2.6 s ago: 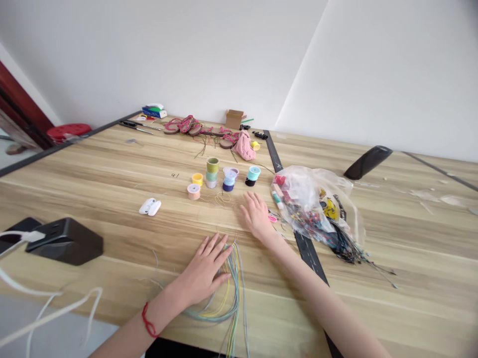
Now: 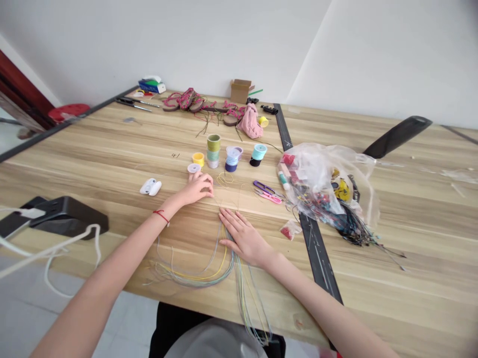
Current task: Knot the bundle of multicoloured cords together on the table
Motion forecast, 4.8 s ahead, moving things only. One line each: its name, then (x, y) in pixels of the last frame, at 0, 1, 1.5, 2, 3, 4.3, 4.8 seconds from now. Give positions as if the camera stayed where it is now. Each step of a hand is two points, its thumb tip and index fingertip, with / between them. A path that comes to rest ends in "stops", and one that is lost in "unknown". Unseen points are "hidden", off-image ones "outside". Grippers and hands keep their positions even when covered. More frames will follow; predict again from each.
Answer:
bundle of multicoloured cords: (233, 263) (240, 246) (240, 252) stops
left hand: (214, 194)/(210, 196) (233, 213)/(239, 184) (215, 243)/(224, 211) (217, 232)/(224, 206) (229, 198)/(231, 201) (240, 201)/(238, 202) (242, 202)/(239, 205)
right hand: (218, 243)/(216, 215) (230, 307)/(219, 304) (236, 209)/(227, 205) (243, 213)/(234, 208) (242, 202)/(238, 206) (242, 201)/(243, 205) (244, 200)/(244, 204)

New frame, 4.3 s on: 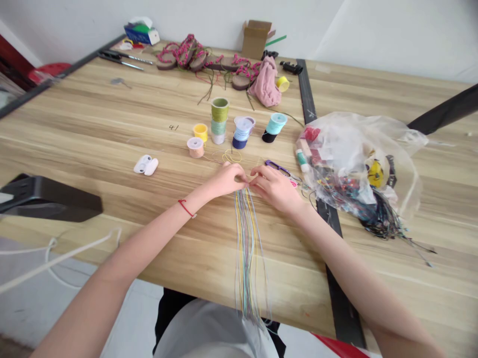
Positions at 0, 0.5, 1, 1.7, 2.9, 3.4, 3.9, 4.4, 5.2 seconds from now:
left hand: (247, 183)/(245, 185) (250, 185)/(247, 188) (247, 185)/(244, 185) (249, 185)/(244, 189) (246, 192)/(247, 189) (247, 193)/(246, 192) (249, 193)/(248, 194) (252, 194)/(249, 196) (247, 191)/(244, 195)
right hand: (251, 184)/(250, 188) (253, 182)/(252, 187) (245, 192)/(251, 203) (248, 196)/(253, 202) (240, 197)/(249, 203) (241, 198)/(248, 200) (242, 200)/(245, 203) (242, 202)/(253, 208) (241, 204)/(248, 209)

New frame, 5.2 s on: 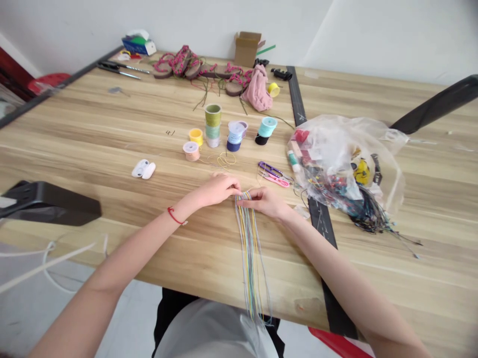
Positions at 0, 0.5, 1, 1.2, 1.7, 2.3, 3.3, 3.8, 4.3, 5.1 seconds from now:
bundle of multicoloured cords: (249, 242) (248, 243) (247, 239) (247, 237) (246, 239) (246, 236) (247, 220) stops
left hand: (241, 192)/(239, 196) (234, 193)/(233, 197) (242, 195)/(236, 202) (238, 198)/(238, 200) (245, 199)/(238, 201) (242, 200)/(238, 200) (208, 212)/(204, 211) (212, 187)/(212, 192) (242, 199)/(241, 202) (240, 197)/(241, 201)
right hand: (236, 203)/(243, 208) (236, 202)/(244, 206) (242, 194)/(241, 197) stops

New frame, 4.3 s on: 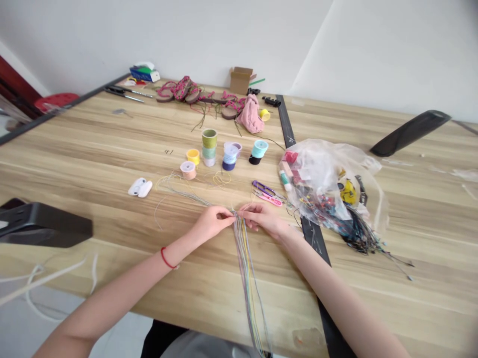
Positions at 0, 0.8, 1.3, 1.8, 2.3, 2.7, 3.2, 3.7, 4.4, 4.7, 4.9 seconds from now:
bundle of multicoloured cords: (241, 239) (241, 241) (241, 241) (242, 239) (242, 239) (245, 237) (247, 226) (239, 217) stops
left hand: (237, 218)/(236, 221) (235, 215)/(236, 220) (233, 219)/(234, 220) (231, 220)/(231, 221) (231, 218)/(235, 204) (242, 239)/(244, 209) (243, 242)/(243, 210) (241, 236)/(237, 202) (230, 247)/(232, 234) (231, 238)/(232, 231) (234, 246)/(227, 240)
right hand: (237, 213)/(238, 216) (236, 214)/(237, 216) (235, 219)/(237, 218) (236, 218)/(236, 213) (236, 216)/(241, 214) (240, 219)/(243, 204) unknown

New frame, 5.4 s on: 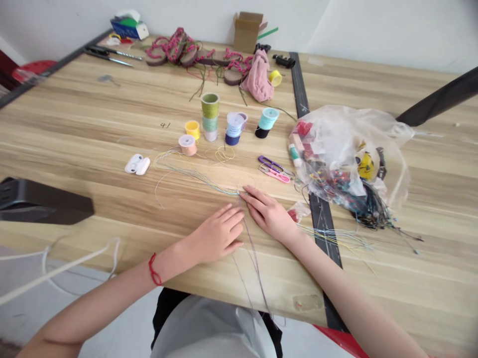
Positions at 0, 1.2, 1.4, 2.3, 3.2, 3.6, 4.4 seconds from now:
left hand: (242, 239)/(239, 231) (241, 226)/(239, 227) (244, 223)/(241, 227) (255, 216)/(250, 218) unknown

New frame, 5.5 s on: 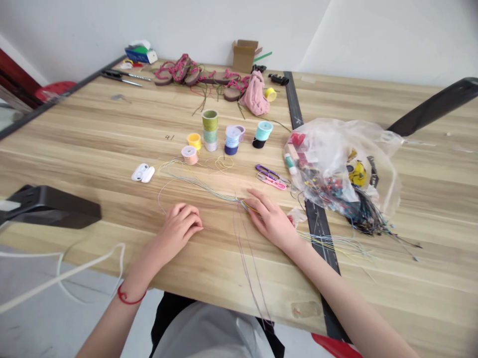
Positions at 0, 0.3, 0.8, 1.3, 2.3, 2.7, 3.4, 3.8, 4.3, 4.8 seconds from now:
left hand: (200, 225)/(199, 230) (196, 223)/(194, 228) (224, 224)/(224, 231) (263, 238)/(271, 244) (241, 278)/(246, 279) (247, 290)/(247, 292) (239, 289)/(242, 292) (223, 239)/(225, 239) (208, 228)/(207, 233) (184, 215)/(184, 219)
right hand: (251, 211)/(243, 204) (258, 257)/(263, 260) (281, 242)/(282, 246) (279, 230)/(275, 224) (274, 267)/(269, 269) (288, 267)/(284, 267) (244, 253)/(240, 255) (293, 243)/(284, 238) (287, 239)/(279, 236) (283, 235)/(278, 237)

